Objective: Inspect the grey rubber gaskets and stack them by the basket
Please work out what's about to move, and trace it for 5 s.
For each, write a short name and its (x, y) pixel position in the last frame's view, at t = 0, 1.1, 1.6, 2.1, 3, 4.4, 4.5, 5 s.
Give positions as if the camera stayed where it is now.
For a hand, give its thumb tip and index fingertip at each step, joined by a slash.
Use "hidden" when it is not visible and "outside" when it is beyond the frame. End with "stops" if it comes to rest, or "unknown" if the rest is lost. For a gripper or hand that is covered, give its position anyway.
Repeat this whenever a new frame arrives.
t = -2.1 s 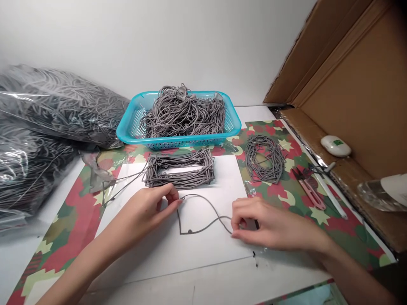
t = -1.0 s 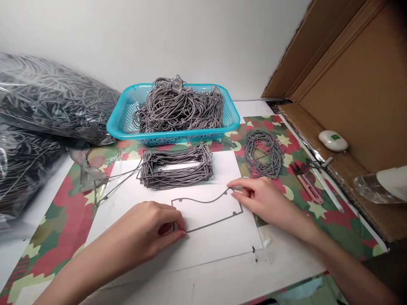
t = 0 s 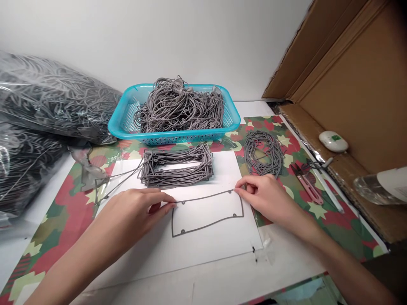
grey rubber gasket: (207, 212) (203, 198) (202, 199) (209, 207) (207, 208) (179, 161) (180, 162) (175, 161)
left hand: (171, 204)/(172, 208) (165, 227)/(166, 236) (170, 203)/(169, 203) (171, 205)/(174, 203) (172, 204)/(171, 210) (148, 160)/(160, 159) (148, 160)/(159, 157) (134, 161)/(148, 154)
right hand: (237, 188)/(237, 195) (238, 186)/(237, 188) (233, 193)/(233, 200) (236, 198)/(247, 212) (238, 184)/(239, 190) (204, 154)/(199, 151) (205, 156)/(199, 151) (214, 154)/(204, 152)

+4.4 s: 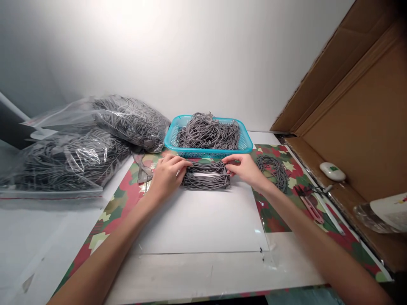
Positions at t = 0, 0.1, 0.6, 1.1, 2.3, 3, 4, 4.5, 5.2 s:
grey rubber gasket: (207, 169) (207, 170) (205, 168) (206, 176) (216, 215) (214, 221) (214, 222) (219, 216) (219, 218)
left hand: (186, 166)/(192, 167) (186, 166)/(192, 165) (177, 165)/(184, 162) (181, 169)/(187, 163) (191, 208)/(197, 201) (192, 200)/(191, 203) (190, 204)/(193, 202) (186, 197)/(189, 201) (191, 207)/(192, 206)
right hand: (226, 166)/(222, 163) (226, 168)/(221, 164) (234, 167)/(227, 164) (233, 193)/(226, 187) (244, 218)/(237, 212) (248, 233)/(250, 249) (246, 223)/(243, 212) (252, 213)/(247, 213) (256, 222)/(251, 219)

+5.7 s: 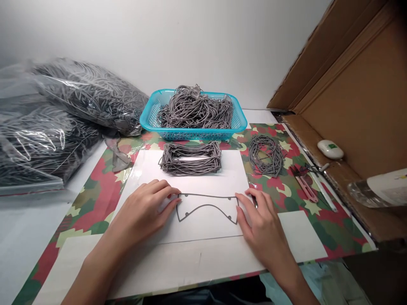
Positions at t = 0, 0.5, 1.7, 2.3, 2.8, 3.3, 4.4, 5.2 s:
grey rubber gasket: (207, 204) (209, 207) (193, 151) hidden hidden hidden hidden hidden
grey rubber gasket: hidden hidden hidden hidden hidden (271, 157) (220, 201) (212, 202)
left hand: (176, 197)/(178, 197) (175, 196)/(174, 200) (172, 142)/(170, 146) (174, 147)/(176, 146) (175, 150)/(179, 145) (177, 152)/(182, 146) (176, 152)/(184, 148) (183, 177)/(190, 181)
right hand: (241, 206)/(235, 195) (243, 206)/(238, 211) (220, 140)/(217, 140) (249, 161)/(243, 160) (259, 169)/(257, 175) (285, 145)/(280, 150) (224, 159)/(229, 165) (241, 175)/(238, 178)

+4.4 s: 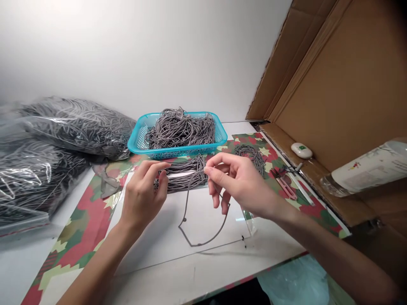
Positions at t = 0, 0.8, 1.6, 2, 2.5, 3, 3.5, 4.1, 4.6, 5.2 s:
grey rubber gasket: (205, 212) (202, 214) (202, 215) (208, 208) (209, 207) (208, 208) (208, 202) (208, 202) (208, 200) (207, 198)
left hand: (164, 172)/(171, 167) (173, 194)/(180, 197) (176, 196)/(177, 202) (181, 198)/(185, 201) (189, 207)/(187, 209) (185, 205)/(186, 210) (183, 193)/(182, 198) (179, 191)/(177, 199) (184, 187)/(184, 189) (182, 186)/(184, 187)
right hand: (201, 175)/(207, 179) (227, 184)/(226, 188) (221, 192)/(221, 193) (229, 182)/(230, 184) (228, 183)/(229, 184) (229, 182)/(230, 186) (230, 180)/(230, 184) (229, 183)/(229, 185) (228, 182)/(228, 184) (227, 180)/(222, 182)

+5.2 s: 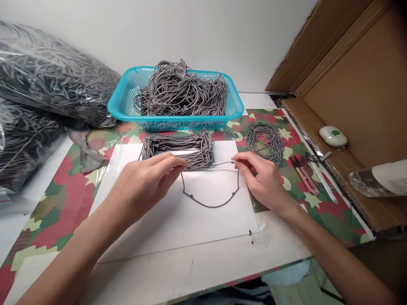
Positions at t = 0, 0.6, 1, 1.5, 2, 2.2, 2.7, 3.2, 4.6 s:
grey rubber gasket: (211, 184) (212, 183) (213, 206) (213, 206) (214, 207) (214, 207) (205, 185) (169, 142) hidden
left hand: (179, 168)/(183, 169) (174, 176)/(176, 182) (187, 191)/(184, 200) (184, 207)/(178, 210) (181, 206)/(181, 211) (180, 203)/(182, 211) (175, 169)/(169, 172) (130, 134)/(131, 134) (147, 140)/(152, 133)
right hand: (237, 165)/(231, 167) (248, 167)/(245, 160) (234, 175)/(226, 176) (238, 189)/(242, 193) (241, 199)/(243, 204) (240, 191)/(243, 195) (240, 174)/(241, 168) (205, 134)/(208, 120) (278, 133)/(273, 138)

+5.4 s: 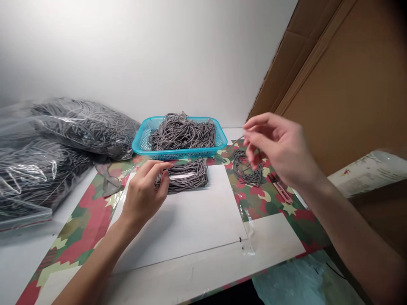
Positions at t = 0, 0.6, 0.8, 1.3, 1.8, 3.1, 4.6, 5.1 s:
grey rubber gasket: (245, 159) (206, 214) (210, 211) (212, 210) (211, 215) (207, 212) (204, 208) (206, 206)
left hand: (165, 172)/(173, 167) (165, 173)/(172, 168) (171, 179)/(178, 175) (191, 238)/(196, 242) (190, 230)/(189, 240) (181, 207)/(178, 212) (182, 202)/(180, 200) (180, 203)/(177, 205)
right hand: (243, 133)/(244, 132) (215, 189)/(214, 186) (227, 184)/(224, 185) (232, 180)/(229, 182) (233, 182)/(229, 184) (230, 189)/(221, 191) stops

